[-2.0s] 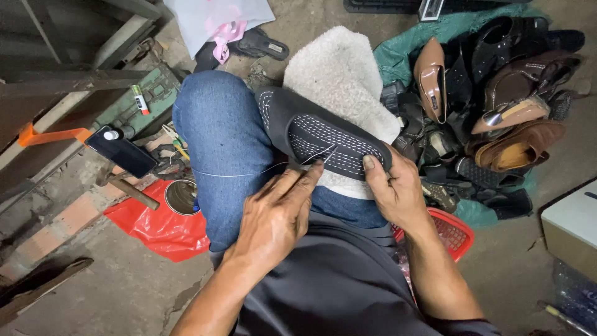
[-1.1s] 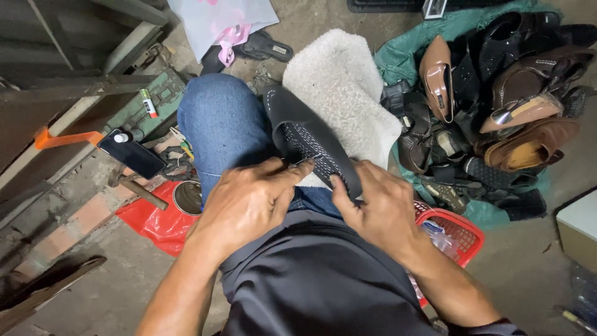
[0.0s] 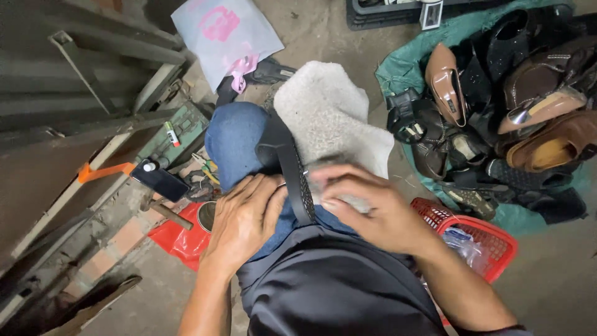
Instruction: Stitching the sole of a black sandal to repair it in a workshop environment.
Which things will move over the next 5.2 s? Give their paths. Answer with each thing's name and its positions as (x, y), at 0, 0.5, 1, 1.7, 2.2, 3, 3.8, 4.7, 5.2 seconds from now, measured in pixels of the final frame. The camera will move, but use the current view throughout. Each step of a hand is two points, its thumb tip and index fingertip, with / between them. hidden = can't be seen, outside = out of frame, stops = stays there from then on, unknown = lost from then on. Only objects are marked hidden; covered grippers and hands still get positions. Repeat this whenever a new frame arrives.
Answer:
black sandal with white stitching: (287, 166) (285, 168) (290, 169) (300, 169) (307, 164) (319, 157) (312, 163) (322, 152) (325, 152)
stitching awl: (282, 184) (280, 188) (259, 210) (288, 205) (300, 201) hidden (302, 196) (304, 187) (303, 189)
white thread: (306, 174) (306, 181) (273, 193) (287, 199) (300, 188) (278, 194) (351, 226) (233, 219) (224, 223)
left hand: (287, 188)/(287, 189) (292, 195)/(276, 197) (277, 206)/(258, 226) (303, 206)/(303, 211) (314, 198)/(314, 192) (203, 237)/(198, 243) (317, 212)/(325, 187) (320, 198)/(330, 172) (308, 209)/(317, 192)
right hand: (328, 200)/(320, 202) (313, 190)/(303, 169) (352, 200)/(335, 209) (323, 216)/(331, 164) (330, 211)/(330, 173) (355, 195)/(354, 177) (403, 139)/(407, 155) (377, 186)/(384, 189) (375, 172)/(374, 183)

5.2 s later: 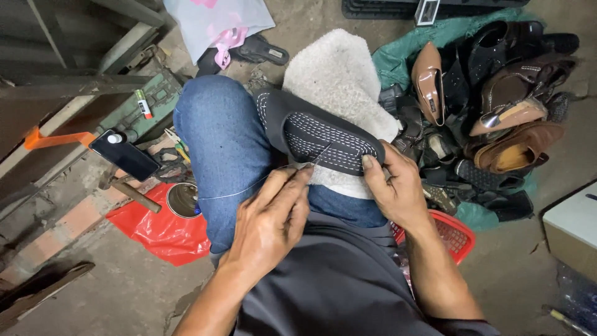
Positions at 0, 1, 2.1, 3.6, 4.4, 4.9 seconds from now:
black sandal with white stitching: (319, 134) (314, 135) (285, 145) (283, 149) (308, 140) (318, 139)
stitching awl: (300, 168) (299, 167) hidden (246, 199) (287, 170) hidden
white thread: (229, 194) (229, 194) (315, 151) (255, 175) (293, 164) (256, 180)
left hand: (304, 190)/(315, 172) (296, 189)/(318, 170) (268, 177)/(275, 174) (267, 188)/(262, 182) (298, 168)/(295, 165) (175, 234)/(181, 229)
right hand: (369, 159)/(366, 170) (347, 166)/(360, 178) (311, 170)/(318, 152) (366, 218)/(346, 199) (342, 181)/(358, 180) (359, 178)/(372, 176)

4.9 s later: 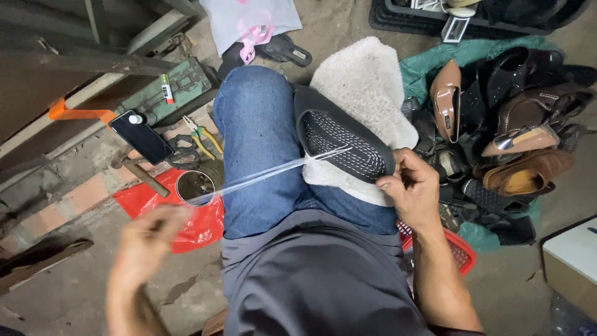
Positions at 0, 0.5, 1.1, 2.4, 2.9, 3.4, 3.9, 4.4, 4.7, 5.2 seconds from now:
black sandal with white stitching: (341, 137) (343, 134) (336, 137) (342, 134) (341, 132) (342, 131) (334, 133) (311, 137) (312, 137) (315, 143)
stitching awl: hidden hidden (315, 176) (320, 168) (328, 163) (329, 163) (320, 162) (305, 164) stops
white thread: (271, 173) (275, 168) (341, 163) (260, 178) (276, 172) (276, 172) (276, 172) (354, 161) (335, 158) (337, 158)
left hand: (186, 216)/(191, 212) (151, 200)/(152, 186) (328, 193)/(343, 176) (341, 181)/(360, 158) (331, 191)/(347, 171) (327, 187)/(349, 171) (320, 185)/(339, 160) (296, 170)/(312, 171) (310, 171)/(300, 183) (316, 173)/(303, 179)
right hand: (380, 180)/(391, 180) (384, 175)/(390, 171) (388, 178)/(390, 168) (386, 177)/(386, 180) (381, 162)/(381, 172) (381, 161)/(382, 176) (359, 171)/(375, 183) (396, 153)/(391, 158) (350, 162)/(349, 141) (350, 165)/(342, 153)

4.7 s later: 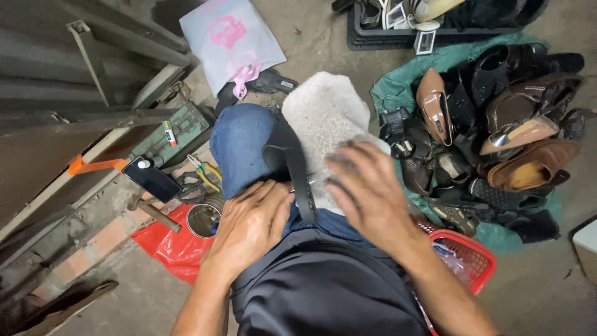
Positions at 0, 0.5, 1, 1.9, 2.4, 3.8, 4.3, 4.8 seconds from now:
black sandal with white stitching: (289, 165) (293, 171) (284, 173) (296, 171) (312, 165) (315, 167) (312, 165) (308, 169)
stitching awl: (290, 191) (289, 194) (221, 225) (284, 213) (295, 205) (309, 209) (299, 208) (284, 218)
white thread: (312, 182) (314, 182) (259, 205) (296, 191) (307, 187) (321, 188) (315, 184) (349, 173)
left hand: (291, 197)/(285, 209) (296, 198)/(287, 205) (240, 226)/(207, 241) (300, 205)/(303, 199) (303, 196)/(296, 202) (314, 212)/(318, 204) (310, 210)/(307, 187) (298, 208)/(302, 205)
right hand: (328, 183)/(322, 165) (327, 187)/(318, 177) (328, 197)/(319, 183) (316, 221)/(331, 173) (343, 204)/(369, 208) (344, 204)/(365, 203) (336, 203)/(359, 203) (382, 167)/(375, 172)

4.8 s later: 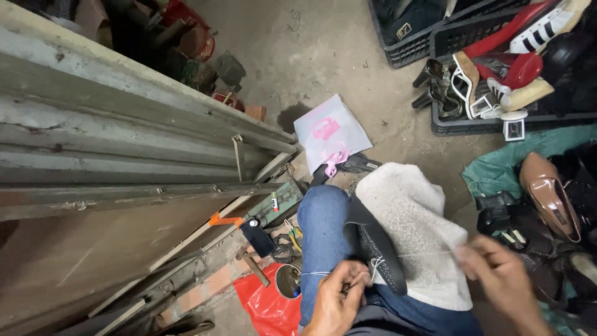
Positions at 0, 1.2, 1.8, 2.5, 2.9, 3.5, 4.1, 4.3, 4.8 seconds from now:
black sandal with white stitching: (374, 243) (381, 241) (385, 239) (390, 235) (387, 232) (385, 233) (376, 231) (364, 230) (361, 234)
stitching awl: (349, 285) (364, 277) (375, 268) (370, 258) (372, 260) (371, 260) (372, 257) hidden hidden
white thread: (420, 254) (384, 265) (323, 272) (385, 264) (333, 266) (333, 266) (333, 266) (344, 262) (373, 252)
left hand: (363, 278)/(367, 276) (370, 273)/(374, 273) (392, 293)/(401, 270) (364, 282)/(371, 265) (375, 287)/(387, 261) (372, 285)/(388, 260) (372, 277)/(393, 253) (352, 262)/(365, 251) (354, 260)/(347, 267)
right hand: (461, 253)/(456, 258) (401, 283)/(406, 269) (417, 289)/(419, 269) (430, 268)/(434, 273) (430, 261)/(446, 281) (425, 266)/(432, 273) (391, 271)/(417, 283) (365, 287)/(387, 260) (387, 270)/(390, 268)

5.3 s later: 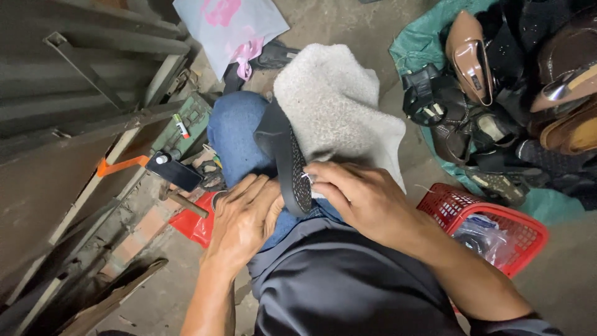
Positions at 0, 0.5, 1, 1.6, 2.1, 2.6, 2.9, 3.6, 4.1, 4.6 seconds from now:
black sandal with white stitching: (285, 157) (284, 159) (279, 159) (296, 156) (316, 146) (317, 146) (321, 141) (308, 146) (318, 141) (317, 140)
stitching awl: hidden (254, 210) (274, 204) (276, 203) (213, 259) (262, 216) (292, 189) (303, 186) (306, 183) (290, 180)
white thread: (307, 175) (275, 195) (287, 181) (293, 185) (267, 215) (285, 181) (310, 174) (400, 177) (247, 202) (318, 166)
left hand: (289, 191)/(276, 210) (274, 212)/(250, 222) (292, 195)/(284, 181) (285, 194)/(283, 206) (242, 257)/(239, 260) (168, 238)/(159, 227) (308, 191)/(296, 167) (319, 205)/(334, 176) (327, 201)/(343, 172) (294, 202)/(299, 176)
right hand: (317, 180)/(302, 163) (329, 203)/(308, 211) (301, 221)/(307, 166) (321, 209)/(347, 196) (357, 185)/(370, 177) (358, 187)/(381, 182) (360, 188)/(376, 173) (481, 148)/(466, 172) (362, 189)/(385, 197) (368, 170)/(379, 179)

